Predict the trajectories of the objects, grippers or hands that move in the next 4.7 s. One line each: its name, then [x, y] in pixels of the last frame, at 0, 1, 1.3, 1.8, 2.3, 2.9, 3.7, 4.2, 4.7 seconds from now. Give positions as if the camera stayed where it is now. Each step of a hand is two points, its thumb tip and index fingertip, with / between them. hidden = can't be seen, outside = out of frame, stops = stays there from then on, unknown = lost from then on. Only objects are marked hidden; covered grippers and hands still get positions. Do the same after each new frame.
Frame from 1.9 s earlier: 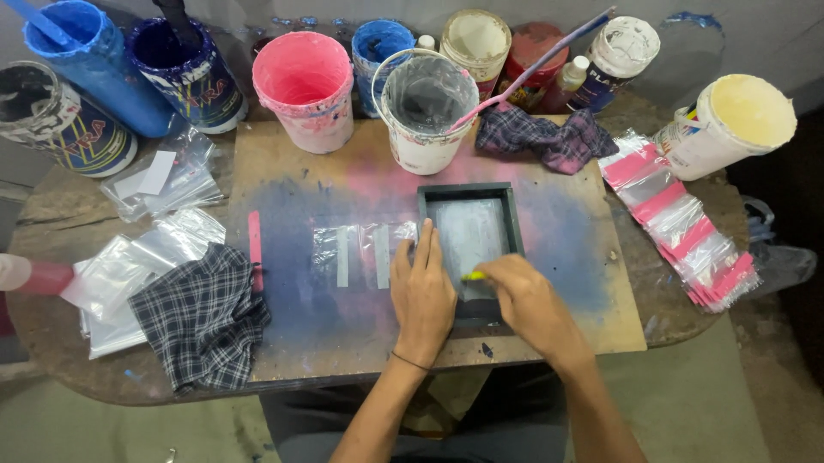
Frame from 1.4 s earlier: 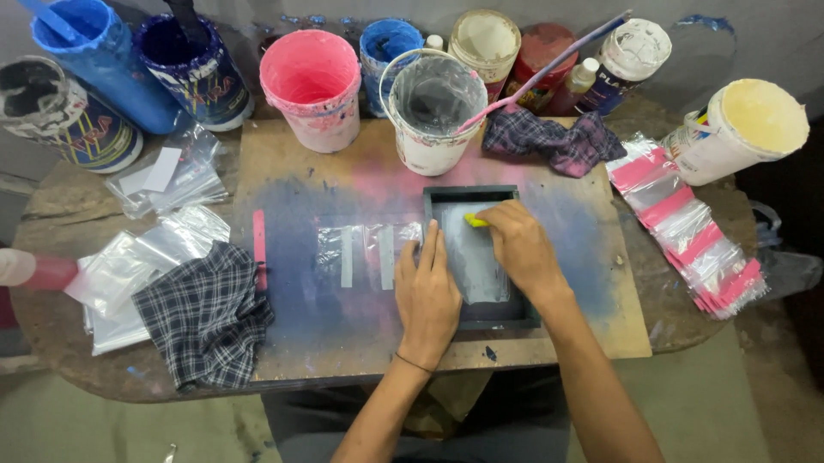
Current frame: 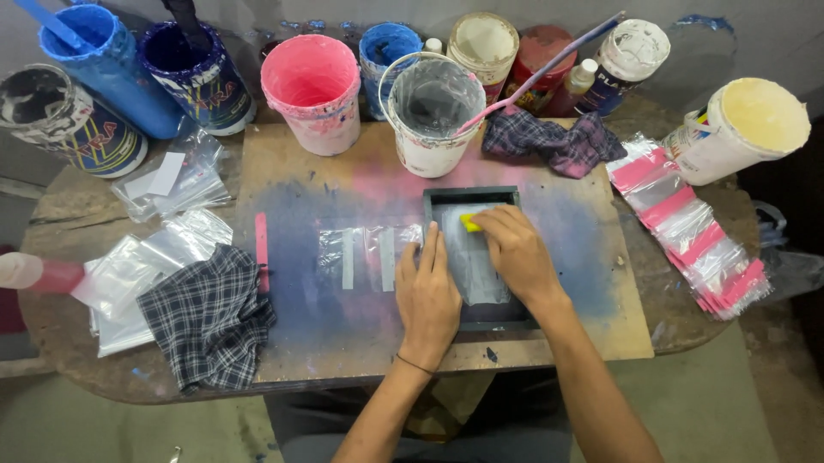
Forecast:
yellow squeegee: [471, 223] [482, 284] [484, 243] [466, 219] [477, 265] [480, 232] [473, 198] stops
clear plastic strip with gray stripes: [393, 257] [393, 257] [393, 257] [393, 257] [393, 257] [393, 257] [393, 257] [393, 257] [410, 257]
left hand: [437, 267]/[440, 235] [438, 269]/[441, 236] [437, 268]/[440, 235] [436, 267]/[441, 234] [438, 266]/[440, 233] [440, 267]/[441, 225] [438, 254]/[438, 223] [373, 254]/[380, 235] [324, 263]/[337, 245]
right hand: [486, 227]/[470, 220] [496, 293]/[479, 284] [496, 247]/[483, 242] [481, 218]/[464, 218] [492, 268]/[470, 263] [493, 236]/[480, 228] [492, 205]/[495, 180] [514, 228]/[517, 202] [514, 227]/[518, 203]

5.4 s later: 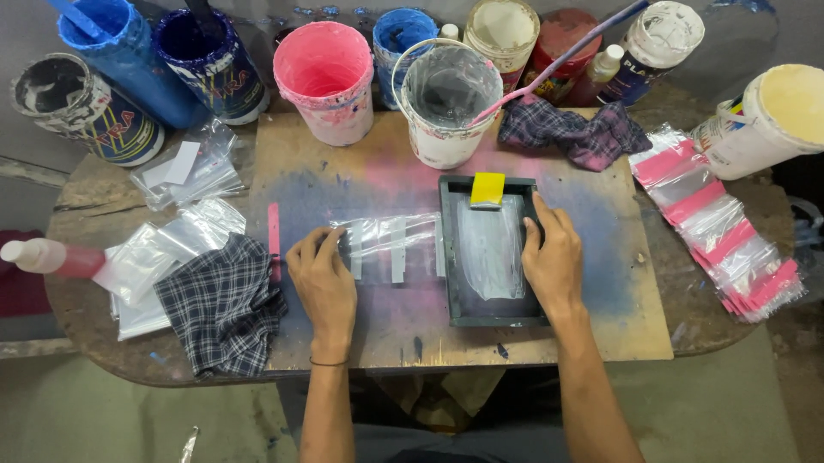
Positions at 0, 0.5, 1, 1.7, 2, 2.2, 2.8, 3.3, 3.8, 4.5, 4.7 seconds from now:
yellow squeegee: [487, 190] [487, 190] [487, 190] [487, 190] [487, 190] [487, 190] [487, 190] [497, 187] [504, 185] [457, 228] [445, 265]
dark screen-printing frame: [492, 251] [490, 251] [491, 252] [492, 251] [492, 251] [493, 252] [495, 251] [500, 251] [507, 250] [487, 283] [486, 307]
clear plastic strip with gray stripes: [425, 247] [420, 246] [425, 246] [430, 247] [432, 247] [431, 248] [431, 248] [431, 249] [431, 250] [403, 230] [424, 230]
left hand: [332, 256]/[344, 236] [414, 255]/[422, 233] [418, 270]/[429, 243] [414, 272]/[428, 244] [414, 273]/[429, 243] [413, 273]/[428, 243] [413, 272]/[428, 243] [414, 273]/[427, 243] [419, 263]/[429, 243] [406, 266]/[421, 242] [417, 247]/[426, 232]
right hand: [529, 220]/[535, 196] [528, 220]/[534, 196] [528, 221]/[534, 197] [531, 221]/[536, 198] [531, 222]/[536, 198] [531, 222]/[536, 199] [532, 222]/[537, 197] [535, 222]/[539, 197] [544, 220]/[546, 193] [508, 227]/[505, 200] [488, 249]/[486, 224]

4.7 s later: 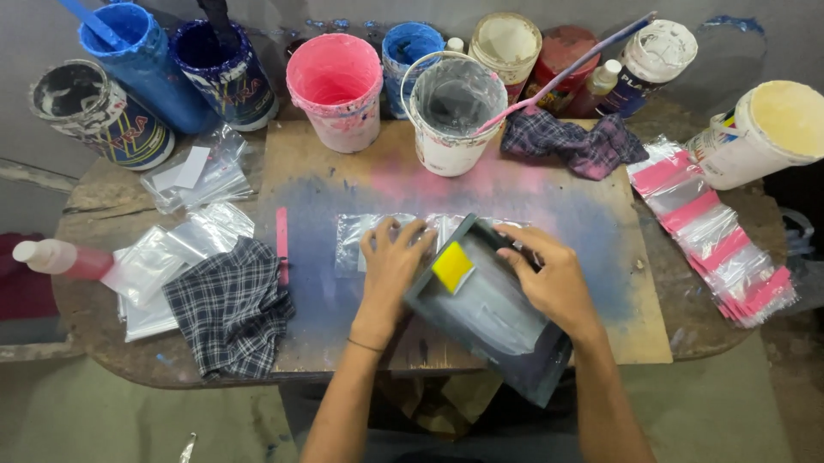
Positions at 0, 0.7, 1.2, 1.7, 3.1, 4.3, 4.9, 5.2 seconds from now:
yellow squeegee: [452, 268] [385, 341] [385, 335] stops
dark screen-printing frame: [492, 309] [445, 344] stops
clear plastic strip with gray stripes: [435, 231] [438, 242] [436, 242] [436, 242] [451, 228] [659, 260] [652, 244] [653, 239]
left hand: [423, 250]/[432, 236] [340, 236]/[341, 219] [344, 231]/[338, 217] [343, 227]/[341, 222] [358, 219]/[363, 199] [591, 178]/[606, 178] [577, 176]/[589, 171] [567, 180]/[594, 171]
right hand: [495, 251]/[492, 227] [415, 298]/[407, 285] [529, 228]/[533, 209] [525, 229]/[525, 225] [542, 223]/[544, 215] [706, 320]/[713, 301] [702, 312]/[703, 294] [727, 311]/[730, 285]

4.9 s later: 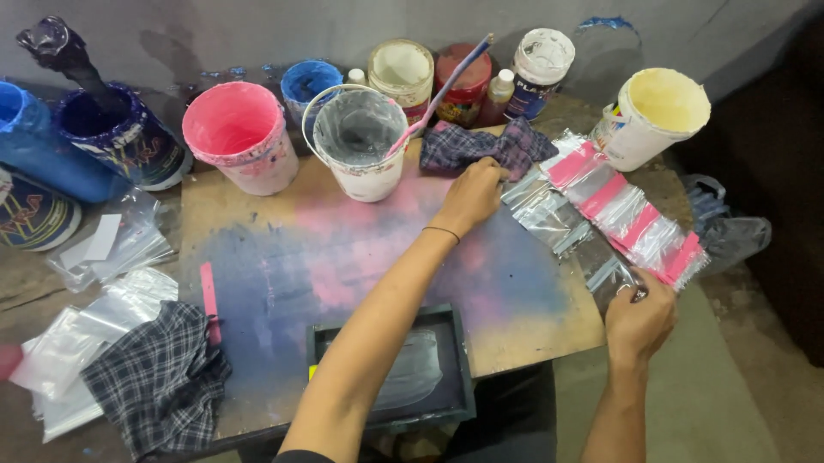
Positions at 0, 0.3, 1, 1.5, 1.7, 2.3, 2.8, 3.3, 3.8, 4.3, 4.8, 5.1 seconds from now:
yellow squeegee: [313, 373] [314, 375] [317, 379] [347, 235] [355, 233] [380, 228] [378, 230] [381, 231] [403, 212] [402, 204] [397, 204] [392, 203]
dark screen-printing frame: [390, 369] [390, 369] [388, 366] [385, 286] [371, 288] [372, 285] [365, 285] [358, 291] [343, 296] stops
left hand: [498, 185]/[508, 179] [488, 191]/[510, 178] [285, 288]/[294, 271] [281, 306]/[281, 288] [303, 311]/[301, 288] [311, 326]/[306, 298] [332, 341]/[290, 305] [328, 342]/[290, 305] [312, 350]/[266, 319] stops
right hand: [635, 293]/[632, 275] [651, 289]/[649, 264] [377, 317]/[367, 307] [407, 265]/[410, 256] [402, 270]/[407, 253] [417, 265]/[421, 249] [410, 260]/[408, 250] [393, 224]/[389, 217] [413, 221]/[413, 199] [409, 215]/[408, 203] [398, 214]/[399, 200] [401, 211]/[396, 201]

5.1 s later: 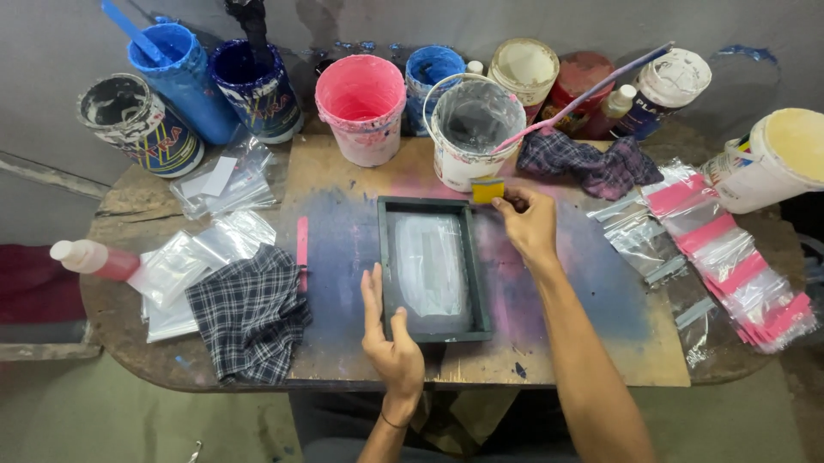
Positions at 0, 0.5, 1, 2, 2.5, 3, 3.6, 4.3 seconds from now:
dark screen-printing frame: [433, 269] [430, 269] [431, 270] [452, 264] [456, 287] [451, 289] [460, 277] [446, 278]
black-and-white plaid cloth: [251, 313] [251, 313] [251, 313] [251, 313] [251, 313] [251, 313] [251, 313] [440, 213]
left hand: [396, 312]/[363, 273] [395, 311]/[362, 275] [398, 312]/[358, 277] [375, 295]/[402, 273] [395, 288]/[407, 271] [397, 280]/[404, 269] [412, 280]/[408, 275] [396, 267]/[399, 259]
right hand: [494, 201]/[491, 191] [490, 202]/[489, 192] [495, 214]/[493, 212] [511, 242]/[487, 240] [509, 258]/[491, 264] [510, 259]/[497, 261] [353, 289]/[347, 261] [470, 185]/[477, 204]

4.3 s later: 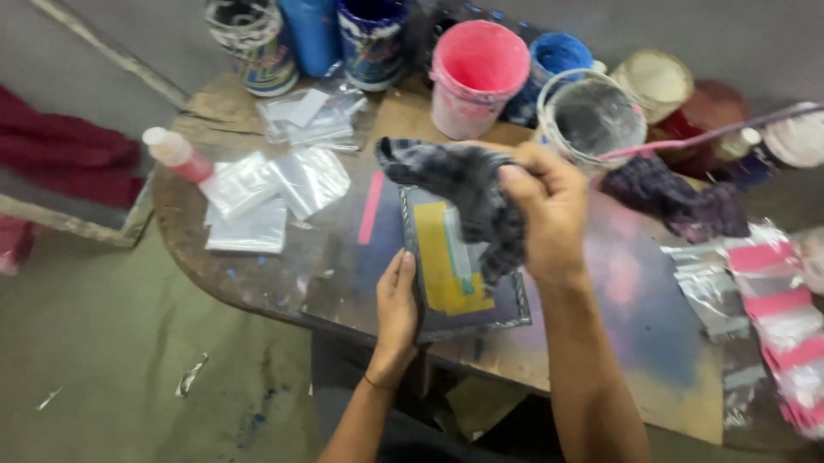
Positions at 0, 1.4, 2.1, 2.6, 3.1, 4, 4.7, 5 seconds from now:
black-and-white plaid cloth: [474, 193] [526, 255] [528, 266] [523, 253] [526, 275] [525, 283] [527, 319] [522, 282]
left hand: [411, 247]/[412, 239] [422, 267]/[399, 247] [419, 269]/[399, 247] [420, 269]/[400, 248] [415, 269]/[397, 247] [420, 270]/[399, 247] stops
right hand: [504, 165]/[509, 185] [506, 234]/[488, 223] [518, 262]/[486, 240] [502, 232]/[488, 220] [508, 273]/[480, 257] [506, 277]/[485, 263] [509, 311]/[488, 297] [508, 275]/[488, 258]

